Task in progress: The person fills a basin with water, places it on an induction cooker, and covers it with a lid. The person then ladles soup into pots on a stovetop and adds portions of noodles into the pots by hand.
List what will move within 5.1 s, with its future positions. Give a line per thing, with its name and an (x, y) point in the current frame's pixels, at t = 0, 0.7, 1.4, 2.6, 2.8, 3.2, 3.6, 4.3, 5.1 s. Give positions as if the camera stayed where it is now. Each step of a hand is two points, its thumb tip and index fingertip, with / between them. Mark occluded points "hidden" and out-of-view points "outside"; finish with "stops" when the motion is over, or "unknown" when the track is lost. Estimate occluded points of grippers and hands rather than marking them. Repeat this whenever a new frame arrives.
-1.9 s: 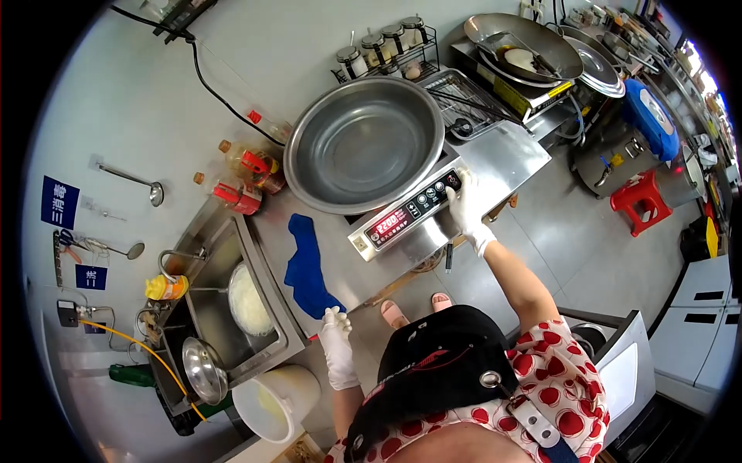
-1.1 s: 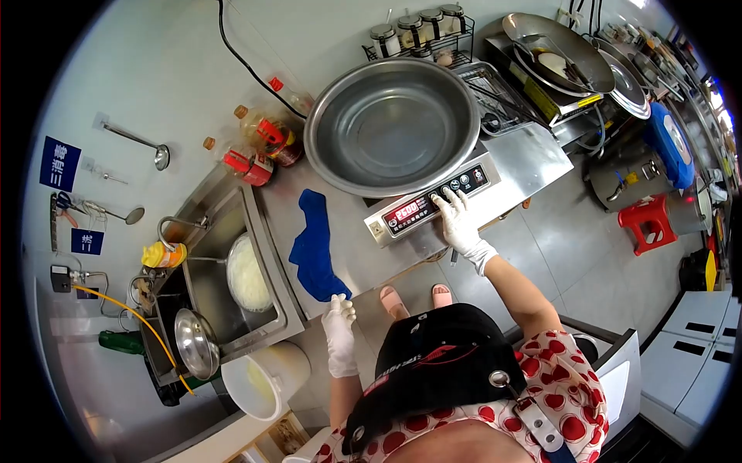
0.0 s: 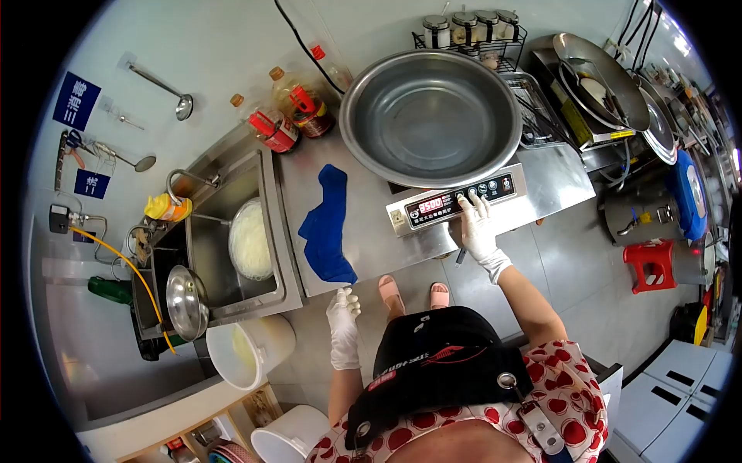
round steel pot lid: (657, 125) (657, 125) (657, 125) (657, 125) (657, 125) (657, 125) (653, 119) (713, 139) (702, 106)
left hand: (340, 290)/(349, 291) (341, 285)/(328, 272) (330, 275)/(320, 254) (558, 210)/(557, 209) (590, 180)/(589, 181) (610, 144)/(609, 143) (608, 178)/(606, 179) (614, 181)/(611, 182) (572, 199)/(568, 198)
right hand: (467, 216)/(463, 196) (366, 256)/(353, 247) (333, 255)/(333, 240) (615, 262)/(614, 261) (650, 226)/(649, 225) (675, 153)/(674, 150) (657, 119)/(655, 111) (710, 136)/(708, 130) (701, 122)/(697, 110)

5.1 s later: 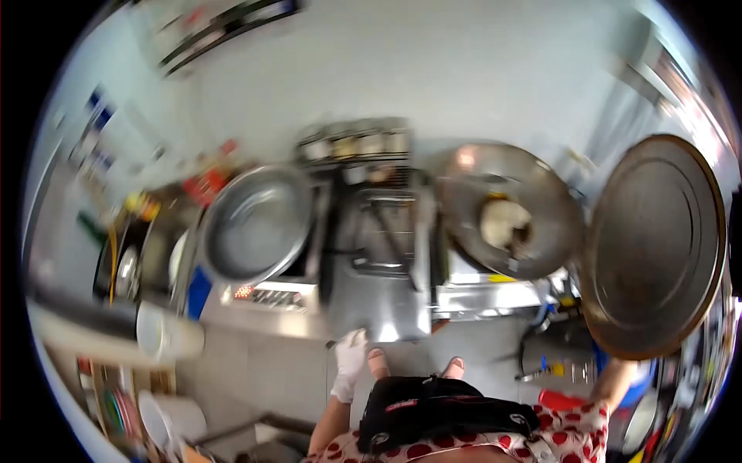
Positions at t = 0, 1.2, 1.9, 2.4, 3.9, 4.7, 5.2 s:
round steel pot lid: (654, 245) (251, 216) (308, 225) stops
left hand: (361, 335)/(363, 333) (266, 364)/(274, 369) (432, 397)/(425, 401) (567, 418)/(560, 412) (690, 405)/(688, 405) (702, 325)/(700, 326) (706, 294)/(704, 295)
right hand: (631, 277)/(635, 254) (226, 220)/(222, 211) (462, 440)/(465, 438) outside/(564, 460) (651, 454)/(648, 455) (704, 347)/(703, 347) (716, 296)/(717, 292)

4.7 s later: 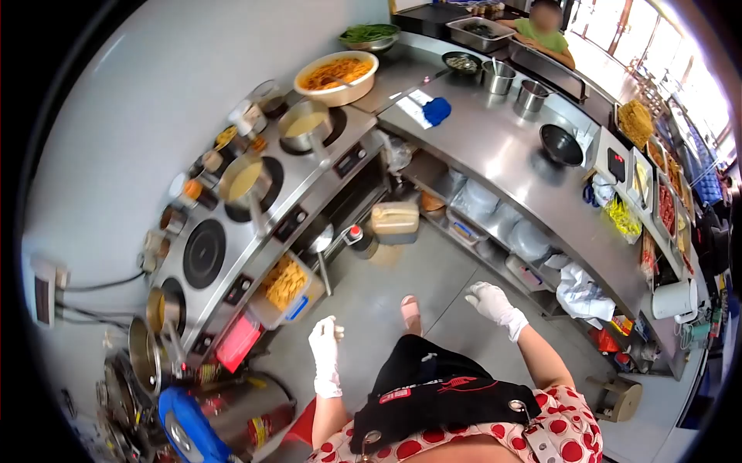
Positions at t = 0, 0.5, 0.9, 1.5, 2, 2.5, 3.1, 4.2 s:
left hand: (330, 321)/(336, 319) (347, 205)/(350, 208) (367, 169)/(369, 174) (381, 164)/(381, 170) (374, 188)/(375, 194) (313, 351)/(318, 354) (236, 411)/(240, 408) (168, 422)/(170, 418)
right hand: (469, 300)/(471, 294) (451, 131)/(447, 122) (433, 100)/(433, 94) (432, 103)/(433, 96) (431, 100)/(431, 94) (275, 135)/(265, 137) (150, 344)/(151, 353) (149, 361)/(150, 360)

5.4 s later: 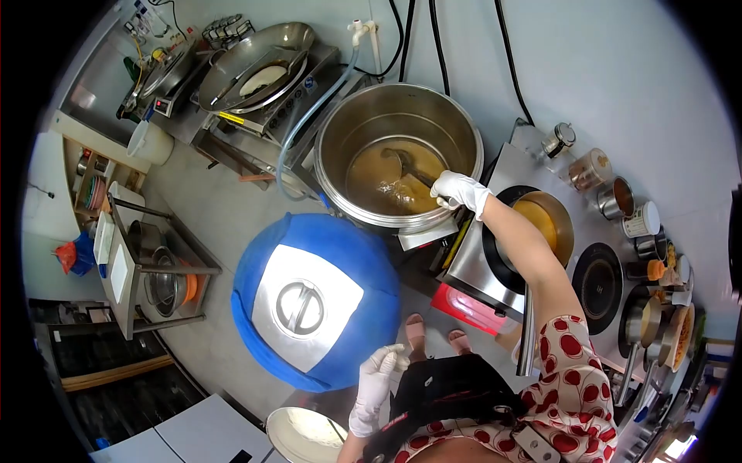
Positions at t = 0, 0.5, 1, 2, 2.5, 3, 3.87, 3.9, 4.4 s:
long-handled steel ladle: (417, 174) (451, 197) (605, 301) (643, 325) (629, 305) (625, 301) (438, 202) stops
steel saucepan with orange broth: (538, 229) (538, 229) (538, 229) (538, 229) (537, 238) (539, 237) (573, 246) (577, 247) (614, 283)
left hand: (394, 354)/(403, 349) (410, 359)/(418, 355) (465, 361)/(471, 358) (517, 342)/(516, 342) (540, 340)/(535, 338) (544, 343)/(541, 340) (546, 362)/(547, 355) (548, 363)/(549, 356) (584, 372)/(583, 364)
right hand: (435, 193)/(438, 197) (496, 222)/(494, 230) (642, 370)/(625, 361) (641, 407)/(640, 391) (632, 398)/(635, 377) (637, 398)/(636, 380) (566, 303)/(546, 309) (577, 329)/(559, 330) (545, 371)/(540, 375)

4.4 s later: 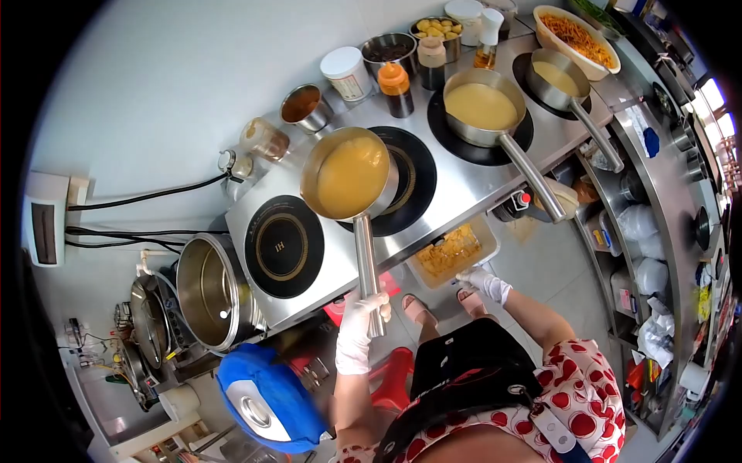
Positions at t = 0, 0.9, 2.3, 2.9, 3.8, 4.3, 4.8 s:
steel saucepan with orange broth: (349, 174) (376, 168) stops
left hand: (383, 297)/(382, 286) (421, 359)/(416, 349) (486, 321)/(490, 324) (503, 301)/(504, 304) (526, 289)/(525, 294) (532, 294)/(530, 290) outside
right hand: (454, 275)/(457, 281) (419, 247)/(422, 241) (515, 189)/(512, 192) (573, 163)/(563, 167) (573, 151)/(567, 156) (526, 284)/(516, 275) (444, 399)/(434, 395)

